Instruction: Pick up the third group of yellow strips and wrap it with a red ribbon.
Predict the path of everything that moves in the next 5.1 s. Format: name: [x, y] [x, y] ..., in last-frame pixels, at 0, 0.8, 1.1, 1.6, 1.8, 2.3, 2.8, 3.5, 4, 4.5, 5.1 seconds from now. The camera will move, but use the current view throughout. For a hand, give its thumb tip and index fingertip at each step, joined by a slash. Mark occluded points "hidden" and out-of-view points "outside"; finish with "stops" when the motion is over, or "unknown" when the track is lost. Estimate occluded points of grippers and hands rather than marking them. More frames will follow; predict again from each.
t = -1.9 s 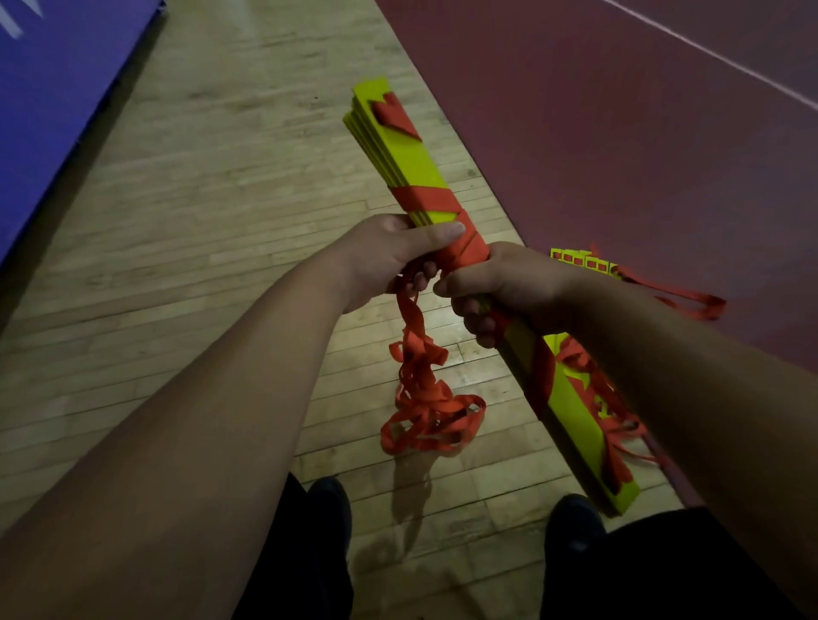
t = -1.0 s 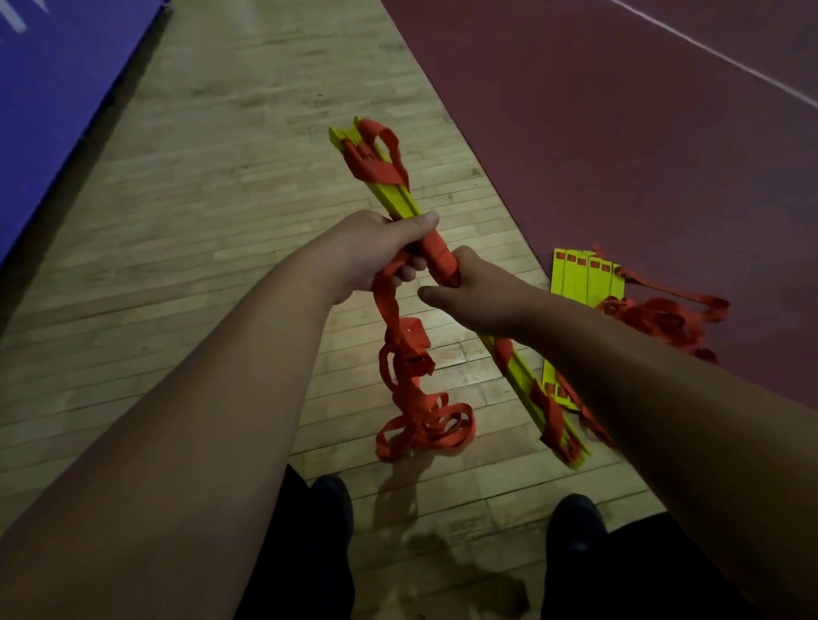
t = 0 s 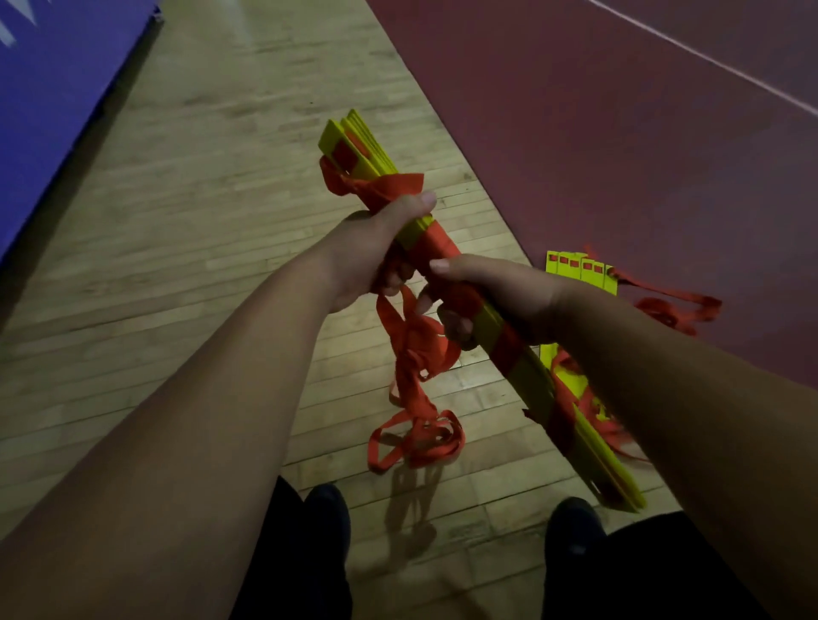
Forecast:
bundle of yellow strips: [473, 304] [476, 318] [437, 278] [473, 322] [476, 315] [485, 305] [508, 315] [497, 315] [487, 325] [499, 326] [519, 323]
long red ribbon: [415, 371] [406, 360] [396, 366] [393, 369] [383, 363] [423, 364] [425, 359] [425, 359] [436, 366] [421, 362] [411, 379]
left hand: [433, 195]/[426, 252] [427, 207]/[422, 254] [423, 221]/[414, 263] [426, 223]/[412, 264] [423, 209]/[414, 248] [417, 320]/[414, 299] [315, 284]/[316, 293] [428, 290]/[433, 270] [451, 276]/[430, 266] [404, 287]/[420, 280] [348, 324]/[337, 320]
right hand: [428, 270]/[422, 305] [426, 296]/[416, 297] [423, 298]/[437, 283] [400, 294]/[429, 289] [404, 286]/[424, 234] [429, 258]/[439, 222] [456, 247]/[479, 225] [449, 248]/[469, 234] [436, 251]/[450, 249] [457, 248]/[472, 246] [496, 252]/[517, 244]

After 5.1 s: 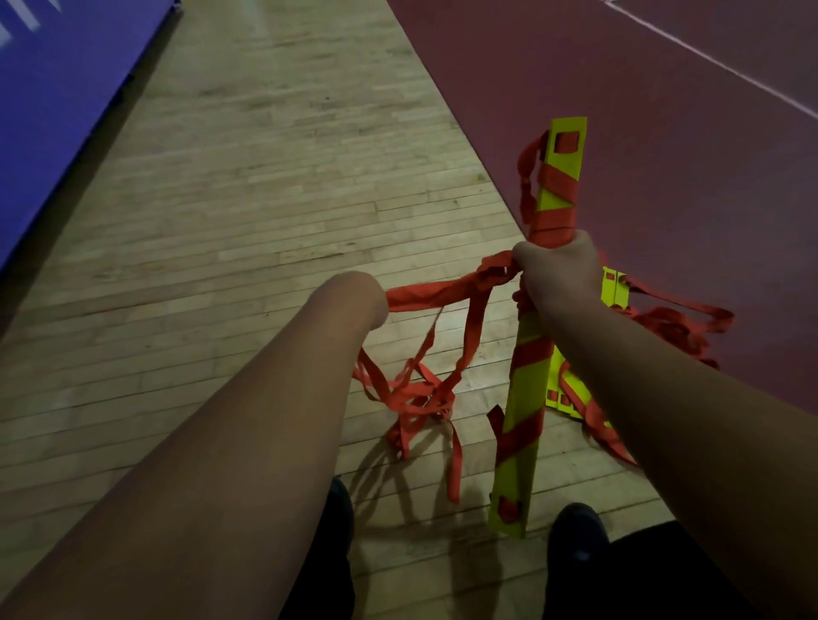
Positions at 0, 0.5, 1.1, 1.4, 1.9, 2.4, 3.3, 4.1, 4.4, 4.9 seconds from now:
bundle of yellow strips: [537, 326] [518, 327] [512, 327] [512, 325] [513, 303] [510, 308] [522, 325] [519, 329] [529, 330] [524, 335]
long red ribbon: [424, 377] [444, 372] [444, 378] [439, 373] [443, 367] [430, 384] [434, 396] [420, 402] stops
left hand: [364, 319]/[353, 315] [464, 290]/[453, 265] [464, 306]/[455, 251] [459, 293]/[463, 252] [448, 258]/[462, 247] [462, 227]/[451, 287] [450, 268]/[456, 250] [428, 253]/[436, 262] [410, 278]/[430, 260] [400, 308]/[429, 306]
right hand: [517, 253]/[538, 246] [478, 248]/[490, 255] [475, 249]/[484, 251] [468, 255]/[479, 250] [474, 240]/[493, 228] [465, 254]/[479, 237] [464, 284]/[460, 270] [463, 266]/[470, 249] [469, 263]/[473, 252] [463, 272]/[472, 282]

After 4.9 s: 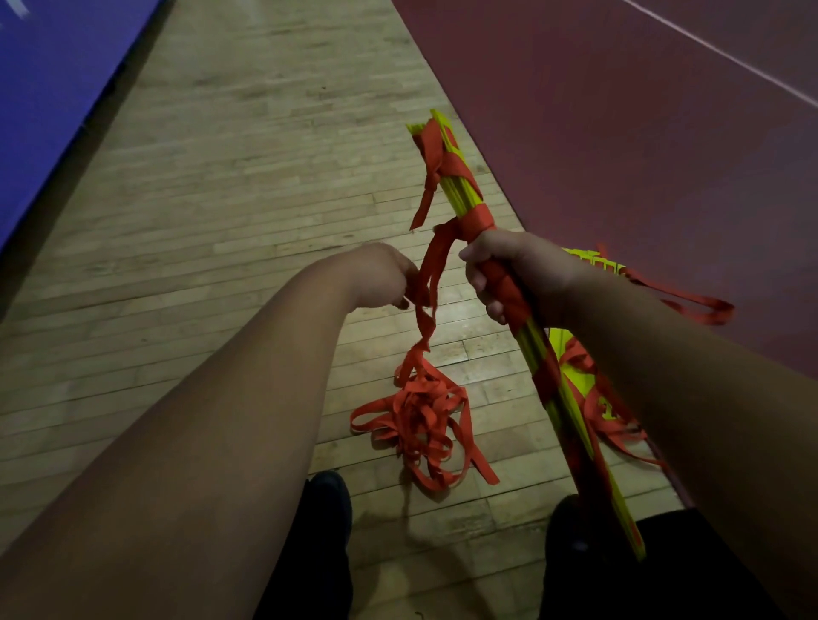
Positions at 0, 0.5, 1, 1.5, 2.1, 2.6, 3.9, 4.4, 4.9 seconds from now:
bundle of yellow strips: [524, 326] [527, 328] [517, 318] [509, 327] [483, 316] [498, 317] [495, 326] [501, 322] [519, 328]
left hand: [398, 299]/[427, 297] [452, 263]/[452, 258] [446, 236]/[445, 250] [453, 242]/[448, 246] [455, 201]/[441, 228] [448, 193]/[426, 202] [411, 177]/[424, 232] [429, 269]/[430, 257] [431, 265]/[430, 260]
right hand: [462, 262]/[471, 272] [467, 262]/[469, 265] [444, 267]/[467, 261] [437, 268]/[470, 270] [434, 267]/[450, 249] [442, 259]/[444, 263] [435, 245]/[458, 271] [437, 269]/[462, 267] [443, 271]/[458, 209]

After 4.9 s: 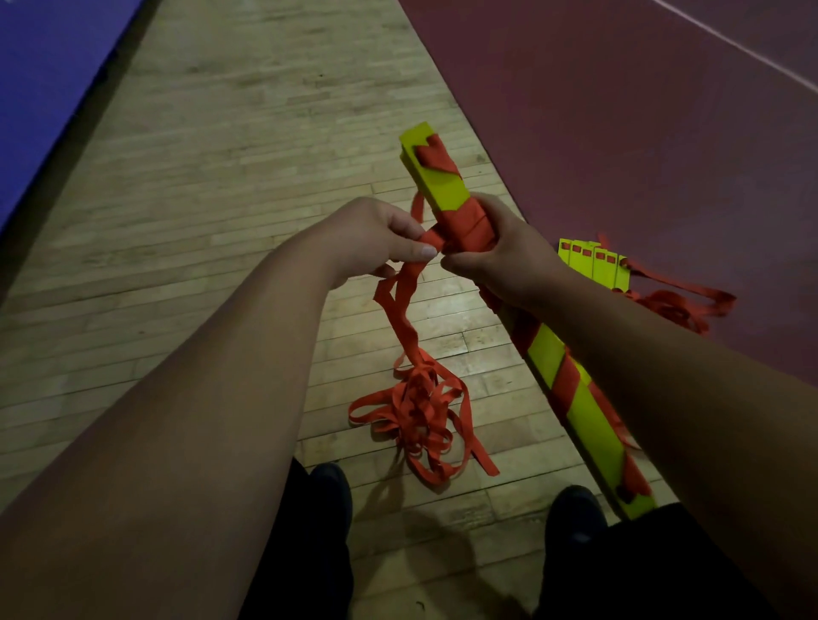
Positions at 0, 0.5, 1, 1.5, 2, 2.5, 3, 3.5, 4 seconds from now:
bundle of yellow strips: [521, 320] [528, 314] [538, 317] [528, 311] [506, 300] [484, 304] [486, 310] [484, 317] [482, 318]
left hand: [432, 255]/[430, 250] [419, 260]/[428, 259] [433, 237]/[428, 256] [421, 210]/[423, 235] [429, 184]/[433, 208] [425, 197]/[426, 204] [425, 225]/[412, 242] [431, 176]/[408, 218] [439, 184]/[426, 217]
right hand: [444, 261]/[460, 197] [454, 255]/[459, 209] [466, 256]/[471, 202] [462, 258]/[475, 226] [459, 251]/[470, 235] [450, 241]/[463, 233] [449, 251]/[457, 222] [420, 249]/[435, 215] [426, 262]/[427, 266]

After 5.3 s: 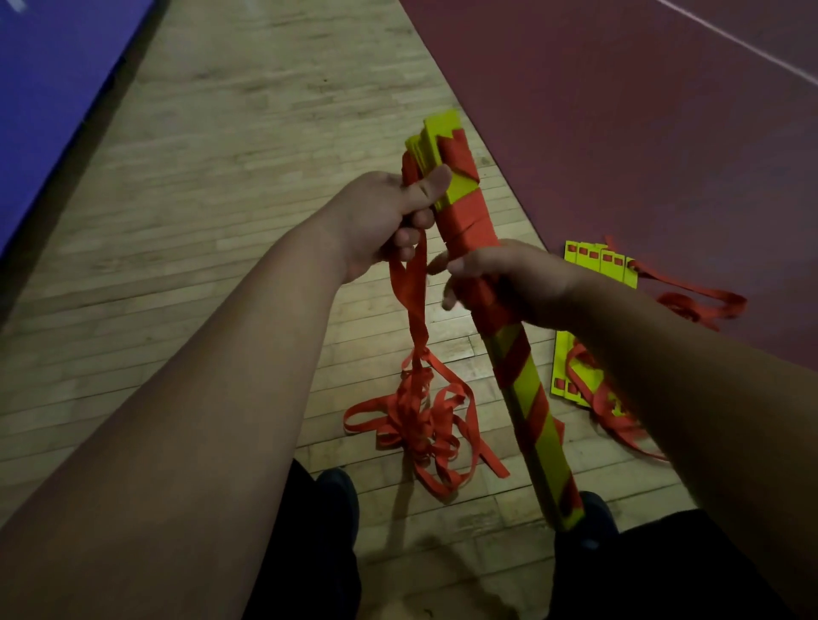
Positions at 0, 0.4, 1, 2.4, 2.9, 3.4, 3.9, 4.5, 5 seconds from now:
bundle of yellow strips: [496, 320] [498, 327] [490, 327] [493, 333] [484, 341] [496, 338] [487, 337] [489, 348] [498, 371]
left hand: [450, 172]/[427, 204] [430, 204]/[427, 220] [438, 192]/[425, 230] [446, 205]/[415, 242] [435, 181]/[411, 208] [427, 208]/[413, 223] [416, 179]/[408, 214] [340, 175]/[358, 198] [364, 194]/[369, 229]
right hand: [450, 274]/[436, 270] [440, 284]/[443, 276] [422, 289]/[458, 268] [439, 293]/[460, 276] [431, 302]/[413, 293] [433, 293]/[442, 287] [421, 290]/[446, 274] [418, 293]/[431, 321] [421, 322]/[436, 348]

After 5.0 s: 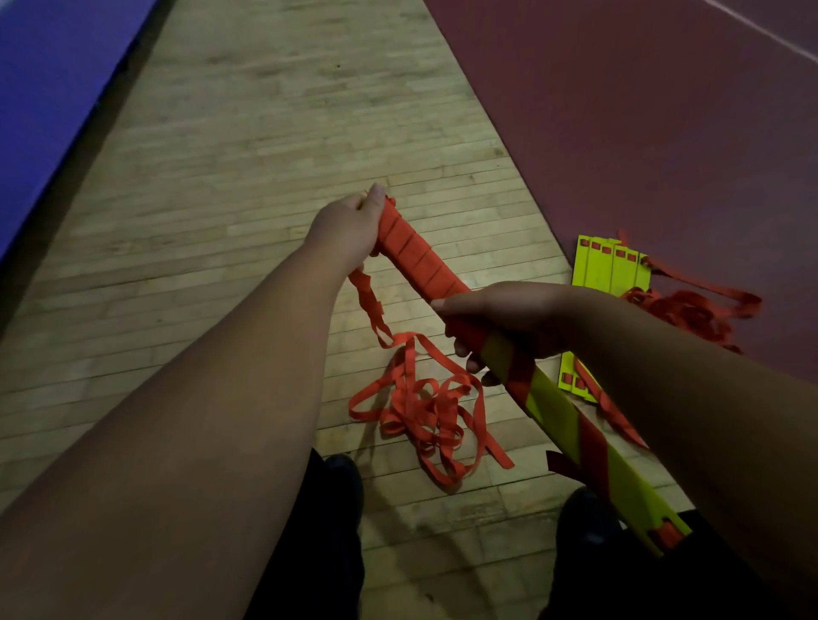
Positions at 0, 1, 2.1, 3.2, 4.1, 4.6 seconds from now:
bundle of yellow strips: [509, 362] [506, 336] [515, 340] [510, 305] [504, 284] [491, 302]
left hand: [379, 179]/[382, 216] [372, 167]/[375, 205] [425, 226]/[437, 231] [385, 151]/[410, 199] [435, 200]/[445, 208] [458, 168]/[443, 211]
right hand: [434, 310]/[448, 336] [455, 263]/[450, 298] [451, 283]/[473, 296] [453, 265]/[460, 261] [460, 272]/[484, 229] [451, 241]/[455, 213]

